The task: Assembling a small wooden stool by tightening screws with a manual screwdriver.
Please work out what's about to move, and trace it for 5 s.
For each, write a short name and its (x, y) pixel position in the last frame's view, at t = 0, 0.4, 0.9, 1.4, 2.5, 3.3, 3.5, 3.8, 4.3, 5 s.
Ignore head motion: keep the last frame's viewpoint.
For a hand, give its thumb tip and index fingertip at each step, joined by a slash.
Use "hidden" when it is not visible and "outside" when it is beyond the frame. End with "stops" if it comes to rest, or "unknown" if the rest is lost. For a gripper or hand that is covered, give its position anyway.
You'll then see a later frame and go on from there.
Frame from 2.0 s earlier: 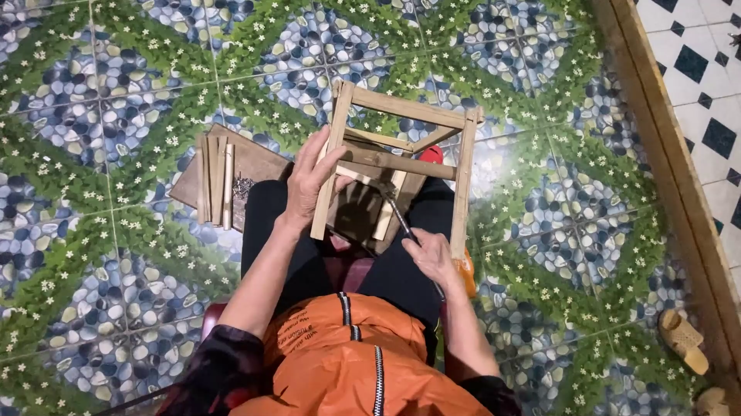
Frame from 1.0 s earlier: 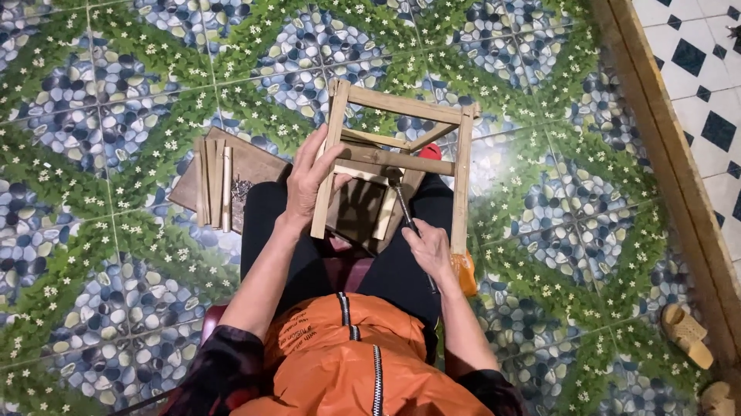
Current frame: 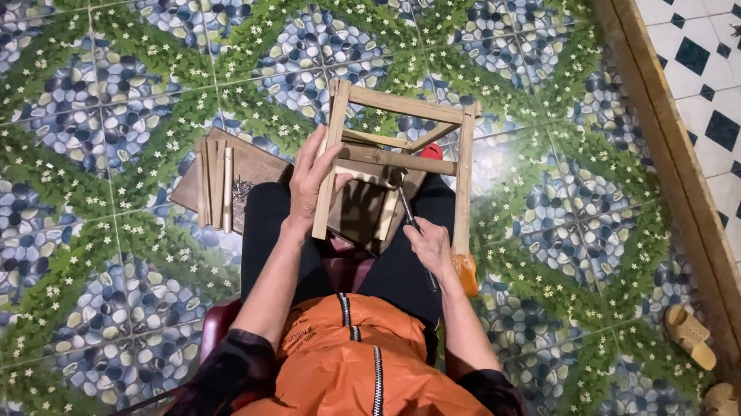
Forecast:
left hand: (352, 173)/(341, 143) (353, 179)/(336, 146) (353, 205)/(332, 168) (351, 203)/(331, 168) (345, 197)/(314, 159) (343, 190)/(299, 152) stops

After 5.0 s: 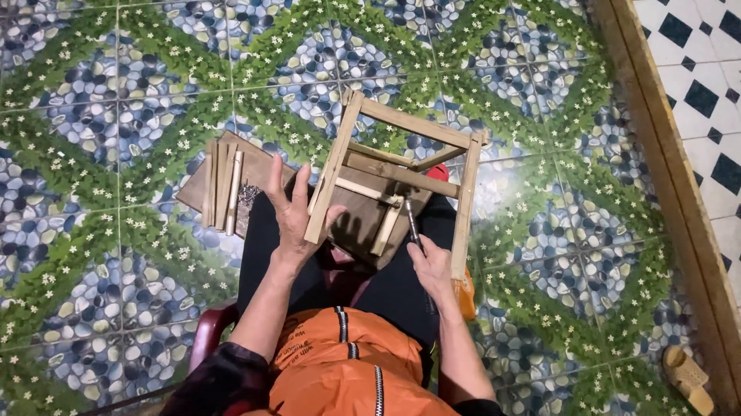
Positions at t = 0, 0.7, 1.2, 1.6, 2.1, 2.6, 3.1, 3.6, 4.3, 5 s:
left hand: (349, 203)/(307, 161) (348, 205)/(341, 181) (348, 205)/(341, 181) (348, 206)/(338, 182) (349, 206)/(339, 184) (349, 207)/(338, 182) (348, 207)/(336, 181) (349, 207)/(336, 178) stops

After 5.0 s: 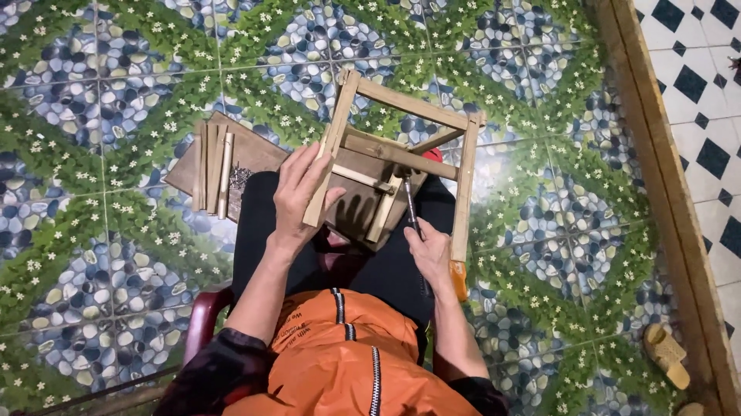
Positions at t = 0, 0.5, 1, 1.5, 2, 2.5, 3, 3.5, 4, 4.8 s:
left hand: (346, 187)/(328, 155) (345, 185)/(327, 151) (344, 182)/(316, 142) (347, 182)/(301, 136) (347, 183)/(292, 135) (346, 183)/(293, 136) (345, 183)/(296, 138) stops

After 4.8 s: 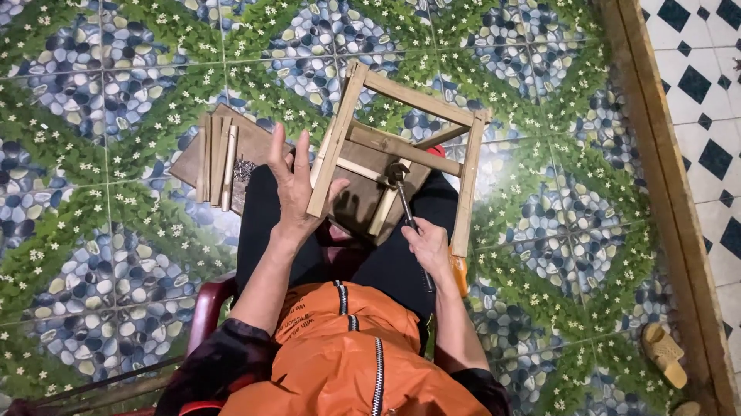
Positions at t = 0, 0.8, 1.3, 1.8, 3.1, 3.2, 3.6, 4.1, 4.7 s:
left hand: (351, 177)/(306, 130) (350, 176)/(305, 129) (351, 177)/(306, 128) (352, 176)/(309, 127) (363, 180)/(354, 163) (368, 183)/(358, 171) (369, 184)/(360, 173) (368, 179)/(374, 144) (376, 171)/(367, 133)

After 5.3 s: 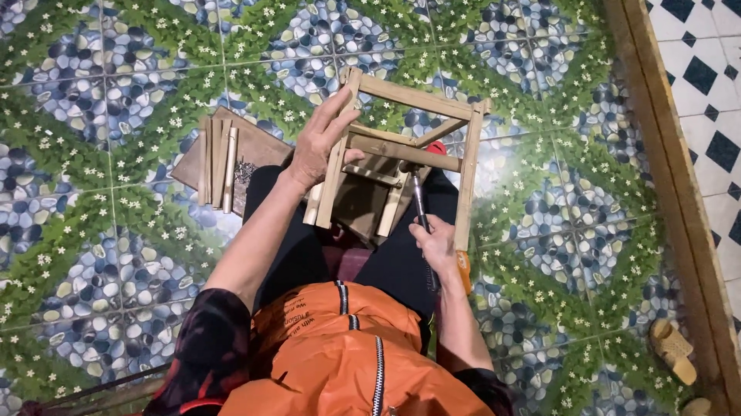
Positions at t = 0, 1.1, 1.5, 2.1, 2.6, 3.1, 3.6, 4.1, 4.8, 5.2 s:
metal claw hammer with dark handle: (420, 207) (412, 209) (415, 209) (411, 208) stops
left hand: (370, 154)/(361, 110) (367, 152)/(358, 109) (366, 152)/(358, 110) (366, 153)/(360, 110) (367, 155)/(358, 111) (367, 156)/(359, 114) (368, 156)/(359, 116) (369, 157)/(359, 115) (384, 209)/(366, 191) (398, 215)/(381, 199)
right hand: (412, 225)/(413, 224) (406, 231)/(409, 230) (406, 228)/(410, 229) (408, 229)/(410, 227) (405, 231)/(408, 228) (396, 231)/(399, 230) (401, 234)/(403, 236) (402, 229)/(403, 229) stops

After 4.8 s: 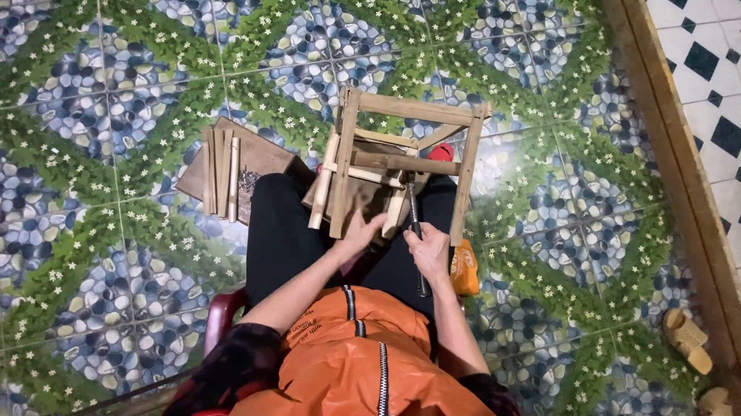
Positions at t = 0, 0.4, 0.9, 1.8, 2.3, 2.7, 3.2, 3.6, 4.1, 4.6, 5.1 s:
left hand: (389, 212)/(370, 194) (403, 218)/(385, 201) (377, 250)/(385, 236) (378, 187)/(376, 143) (380, 174)/(369, 138) (375, 179)/(364, 141) (374, 177)/(363, 139) (373, 175)/(363, 141) (373, 171)/(361, 142) stops
right hand: (408, 231)/(409, 232) (409, 230)/(410, 231) (414, 228)/(416, 228) (411, 228)/(413, 230) (415, 223)/(416, 223) (419, 221)/(421, 220) (415, 225)/(416, 225) stops

